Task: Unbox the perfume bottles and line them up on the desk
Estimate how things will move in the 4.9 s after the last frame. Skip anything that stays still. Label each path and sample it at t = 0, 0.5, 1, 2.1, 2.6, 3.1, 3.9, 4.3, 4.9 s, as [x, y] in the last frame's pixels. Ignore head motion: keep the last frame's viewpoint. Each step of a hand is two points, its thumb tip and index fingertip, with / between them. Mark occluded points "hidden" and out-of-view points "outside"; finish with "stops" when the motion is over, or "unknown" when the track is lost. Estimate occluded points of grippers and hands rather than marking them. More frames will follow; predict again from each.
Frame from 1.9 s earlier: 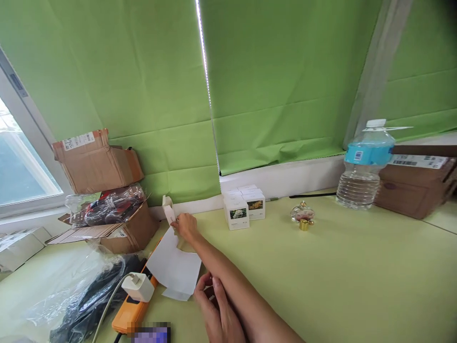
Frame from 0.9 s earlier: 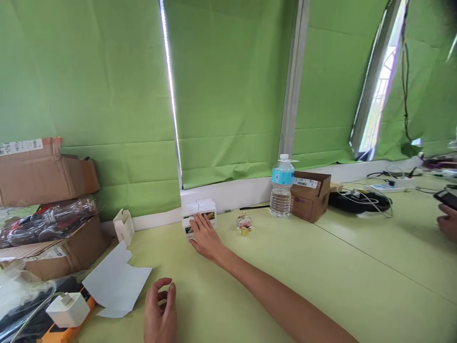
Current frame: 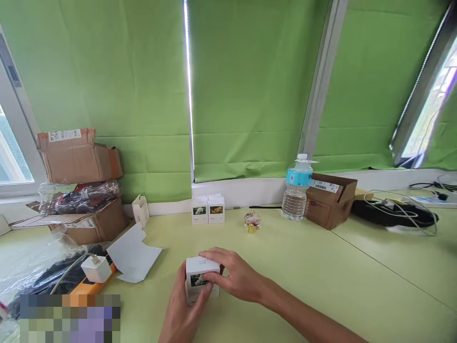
white perfume box: [202, 276] [213, 291] [212, 290] [211, 283] [212, 286] [209, 286] [209, 272] [207, 272] [204, 268]
green-tinted glass perfume bottle: hidden hidden hidden [210, 271] [211, 278] [213, 280] hidden hidden [219, 269]
left hand: [206, 280]/[195, 261] [214, 297]/[205, 293] [218, 302]/[201, 266] [210, 289]/[204, 266] [209, 293]/[197, 279] [212, 299]/[198, 282] [205, 297]/[213, 281] [200, 296]/[210, 276] [194, 284]/[202, 262]
right hand: [207, 279]/[198, 257] [210, 263]/[205, 277] [221, 285]/[219, 293] [217, 292]/[206, 247] [220, 266]/[223, 270] [217, 276]/[220, 289] [219, 279]/[220, 286] [215, 279]/[212, 286] [217, 271]/[219, 280]

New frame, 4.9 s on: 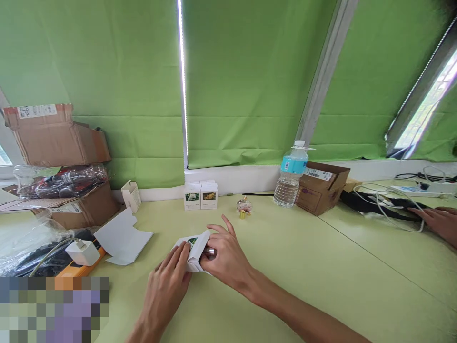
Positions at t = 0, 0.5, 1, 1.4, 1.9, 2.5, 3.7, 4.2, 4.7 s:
white perfume box: [193, 252] [188, 253] [178, 243] [173, 240] [185, 234] stops
green-tinted glass perfume bottle: [207, 252] [207, 251] [222, 250] [218, 261] [202, 271] [205, 269] [203, 266] stops
clear perfume cap: [211, 252] [215, 250] [236, 237] [229, 241] [220, 246] [209, 253] [223, 257] stops
small spray nozzle clip: hidden hidden hidden hidden hidden hidden [205, 257] [203, 256] [235, 250]
left hand: [182, 266]/[191, 246] [189, 266]/[196, 246] [176, 249]/[172, 234] [173, 242]/[167, 240] [181, 246]/[178, 231] [205, 270]/[198, 260] [204, 272]/[203, 261] stops
right hand: [206, 255]/[207, 263] [211, 252]/[216, 262] [239, 241]/[243, 251] [232, 253]/[237, 259] [213, 258]/[218, 264] [211, 255]/[219, 262] [229, 263]/[222, 255] [206, 262]/[204, 256] [243, 255]/[238, 255]

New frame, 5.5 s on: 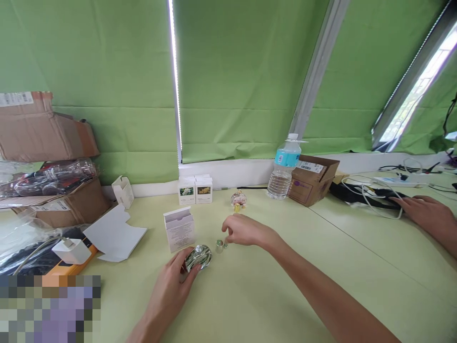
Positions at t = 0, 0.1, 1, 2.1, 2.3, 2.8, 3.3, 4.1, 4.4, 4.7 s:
white perfume box: [180, 230] [180, 230] [180, 230] [180, 230] [180, 230] [180, 230] [180, 230] [180, 230] [180, 228] [193, 237]
green-tinted glass perfume bottle: [198, 258] [198, 258] [245, 212] [242, 207] stops
clear perfume cap: [219, 246] [219, 246] [219, 246] [221, 245] [220, 230] [240, 213] stops
small spray nozzle clip: [226, 244] [226, 244] [227, 244] [227, 244] [227, 244] [227, 244] [232, 239] [235, 215] hidden hidden
white paper insert: hidden hidden hidden hidden hidden hidden hidden hidden [179, 217] [196, 221]
left hand: [198, 264]/[199, 255] [198, 264]/[199, 256] [201, 262]/[199, 260] [202, 267]/[200, 264] [201, 268]/[200, 264] [202, 269]/[201, 267] [202, 269]/[202, 268] [185, 252]/[177, 252] [179, 242]/[168, 227] [188, 249]/[187, 237]
right hand: [229, 243]/[227, 238] [222, 245]/[218, 235] [249, 215]/[250, 215] [223, 254]/[218, 236] [220, 239]/[219, 234] [239, 214]/[238, 206] [237, 244]/[234, 242] [236, 216]/[238, 220] [211, 229]/[205, 222] [208, 230]/[200, 220]

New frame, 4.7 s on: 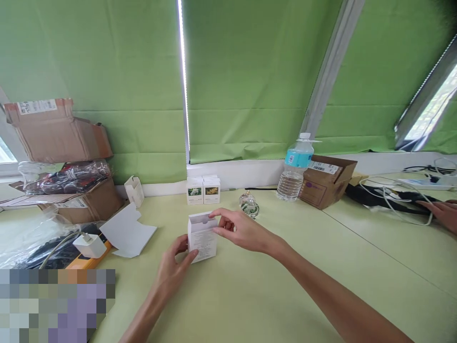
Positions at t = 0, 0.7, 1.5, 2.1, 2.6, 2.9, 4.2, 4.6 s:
white perfume box: [202, 237] [211, 257] stops
white paper insert: [205, 221] [226, 210] [182, 243] [192, 227] [133, 228] [136, 231] [132, 236] [131, 232]
left hand: [197, 248]/[195, 236] [201, 257]/[184, 230] [165, 236]/[165, 234] [186, 242]/[183, 235] [135, 233]/[119, 226] [133, 244]/[119, 232] [131, 254]/[127, 249] [145, 239]/[134, 227]
right hand: [217, 230]/[209, 220] [235, 202]/[237, 209] [213, 246]/[215, 244] [212, 222]/[210, 224] [210, 224]/[206, 226] [209, 226]/[206, 232] [204, 235]/[203, 240] [206, 233]/[203, 239]

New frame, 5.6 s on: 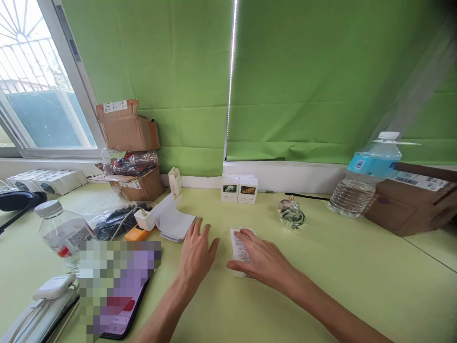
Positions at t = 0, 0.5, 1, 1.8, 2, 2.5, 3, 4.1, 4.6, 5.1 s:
white perfume box: [241, 252] [237, 228] [227, 216] [180, 180] [179, 180] [183, 181] stops
white perfume box: [229, 191] [229, 191] [229, 191] [229, 191] [229, 191] [229, 191] [230, 190] [232, 247] [233, 253] [229, 243]
left hand: [215, 238]/[211, 227] [223, 249]/[225, 241] [225, 253]/[229, 257] [223, 243]/[221, 248] [224, 243]/[222, 247] [226, 240]/[220, 253] [227, 240]/[220, 254] [244, 272]/[234, 230] [243, 267]/[231, 238] [239, 260]/[216, 230]
right hand: [231, 262]/[234, 233] [241, 241]/[232, 219] [227, 215]/[227, 218] [177, 183]/[178, 179] [178, 183]/[178, 178] [206, 191]/[204, 182] [234, 204]/[228, 196] [241, 239]/[232, 222] [248, 258]/[234, 253] [248, 237]/[239, 221]

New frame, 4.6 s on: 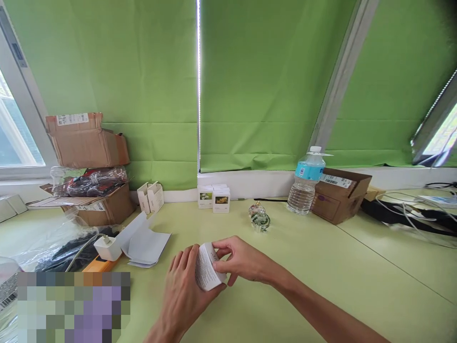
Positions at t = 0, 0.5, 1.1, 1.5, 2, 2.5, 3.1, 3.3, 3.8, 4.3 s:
white perfume box: [208, 267] [205, 257] [203, 262] [204, 264] [200, 262] [210, 265] [214, 260] [213, 259] [212, 257] [211, 255]
green-tinted glass perfume bottle: hidden hidden [203, 253] [204, 256] [203, 259] [216, 258] hidden hidden hidden [218, 254]
left hand: [218, 280]/[205, 251] [214, 274]/[191, 246] [203, 265]/[184, 245] [205, 267]/[198, 255] [205, 267]/[186, 261] [209, 275]/[203, 250] [201, 278]/[204, 260] [199, 276]/[202, 258] [200, 276]/[202, 258] [197, 272]/[201, 254]
right hand: [220, 270]/[208, 267] [221, 247]/[213, 232] [210, 265]/[203, 241] [217, 250]/[219, 253] [213, 250]/[214, 266] [211, 258]/[218, 264] [220, 262]/[222, 269] [219, 261]/[221, 266] [219, 259]/[222, 264] [219, 256]/[222, 260]

